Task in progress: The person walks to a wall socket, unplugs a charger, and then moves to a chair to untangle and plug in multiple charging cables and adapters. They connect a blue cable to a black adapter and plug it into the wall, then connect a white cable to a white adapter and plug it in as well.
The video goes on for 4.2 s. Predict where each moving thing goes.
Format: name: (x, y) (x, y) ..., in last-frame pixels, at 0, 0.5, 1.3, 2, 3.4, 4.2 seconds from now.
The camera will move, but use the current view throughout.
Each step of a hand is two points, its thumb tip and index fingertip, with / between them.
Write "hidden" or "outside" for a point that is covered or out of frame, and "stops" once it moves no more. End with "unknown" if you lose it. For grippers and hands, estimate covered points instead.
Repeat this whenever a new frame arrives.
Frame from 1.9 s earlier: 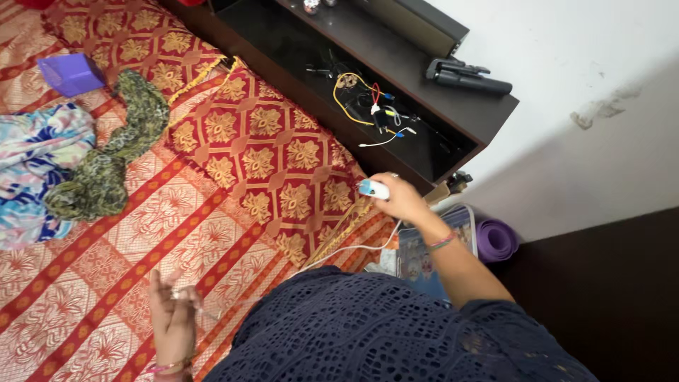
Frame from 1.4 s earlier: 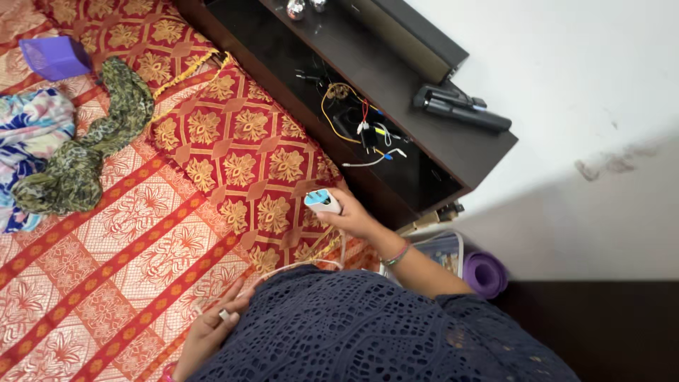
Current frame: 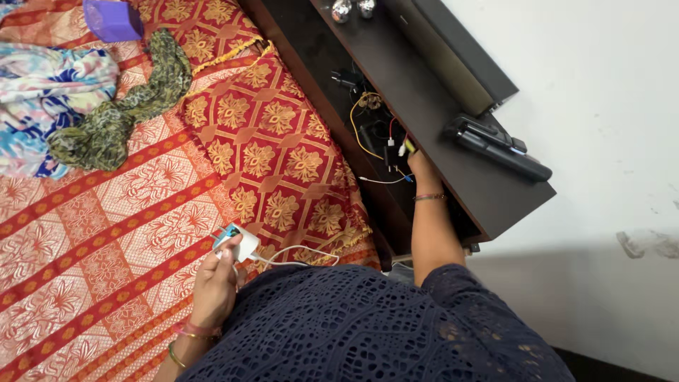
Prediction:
white and blue charger with white cable: (239, 242) (226, 235) (68, 288) outside outside outside
small black flashlight with yellow panel: (410, 146) (352, 171) (87, 347) outside outside outside
left hand: (226, 251)/(242, 241) (216, 239)/(233, 228) (101, 331)/(102, 288) (13, 350)/outside outside outside
right hand: (415, 151)/(420, 145) (355, 183)/(365, 169) (109, 320)/(88, 315) (1, 349)/outside outside outside

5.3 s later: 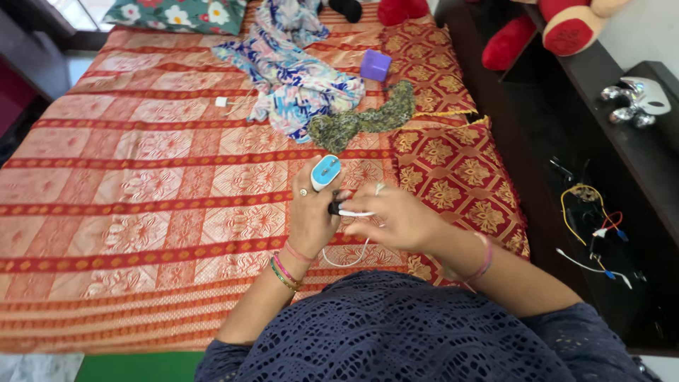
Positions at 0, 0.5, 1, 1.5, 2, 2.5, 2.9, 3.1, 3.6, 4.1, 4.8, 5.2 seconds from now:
white and blue charger with white cable: (326, 172) (381, 267) (329, 316) (148, 366) outside hidden hidden hidden hidden hidden hidden hidden
small black flashlight with yellow panel: (334, 208) (362, 296) outside outside outside outside hidden hidden hidden hidden hidden hidden
left hand: (344, 192)/(344, 169) (397, 294)/(392, 264) outside outside outside unknown
right hand: (354, 227)/(348, 209) (374, 266)/(360, 230) (332, 308)/(314, 277) (173, 345)/(163, 325) outside unknown

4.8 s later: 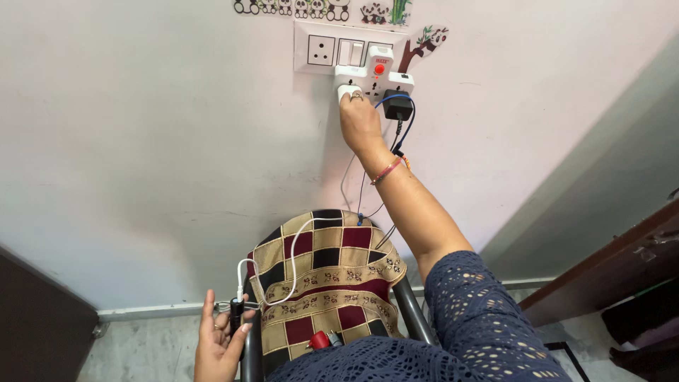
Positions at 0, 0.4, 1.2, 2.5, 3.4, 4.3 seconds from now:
small black flashlight with yellow panel: (237, 318) (232, 322) (291, 296) (355, 327) (333, 325) (333, 325)
black adapter with black cable: (335, 338) (335, 338) (335, 338) (335, 338) (335, 338) outside
left hand: (244, 326)/(209, 292) (239, 331)/(203, 297) (301, 306)/(273, 262) (327, 377)/(320, 355) outside outside
right hand: (352, 111)/(348, 100) (349, 107)/(346, 103) (345, 244)/(342, 226) (355, 319)/(354, 319) (351, 350)/(347, 349) (316, 347)/(314, 354)

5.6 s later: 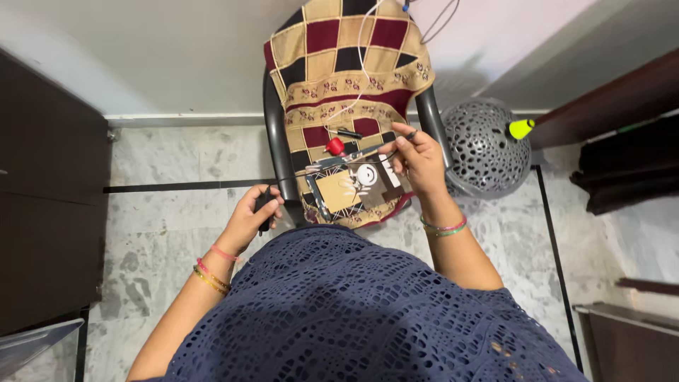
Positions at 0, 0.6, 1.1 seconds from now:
black adapter with black cable: (264, 206) (285, 240) (345, 256)
left hand: (275, 202)/(276, 194) (300, 246)/(295, 232) (360, 257)/(351, 243)
right hand: (400, 138)/(394, 126) (423, 147)/(403, 136) (468, 153)/(450, 145)

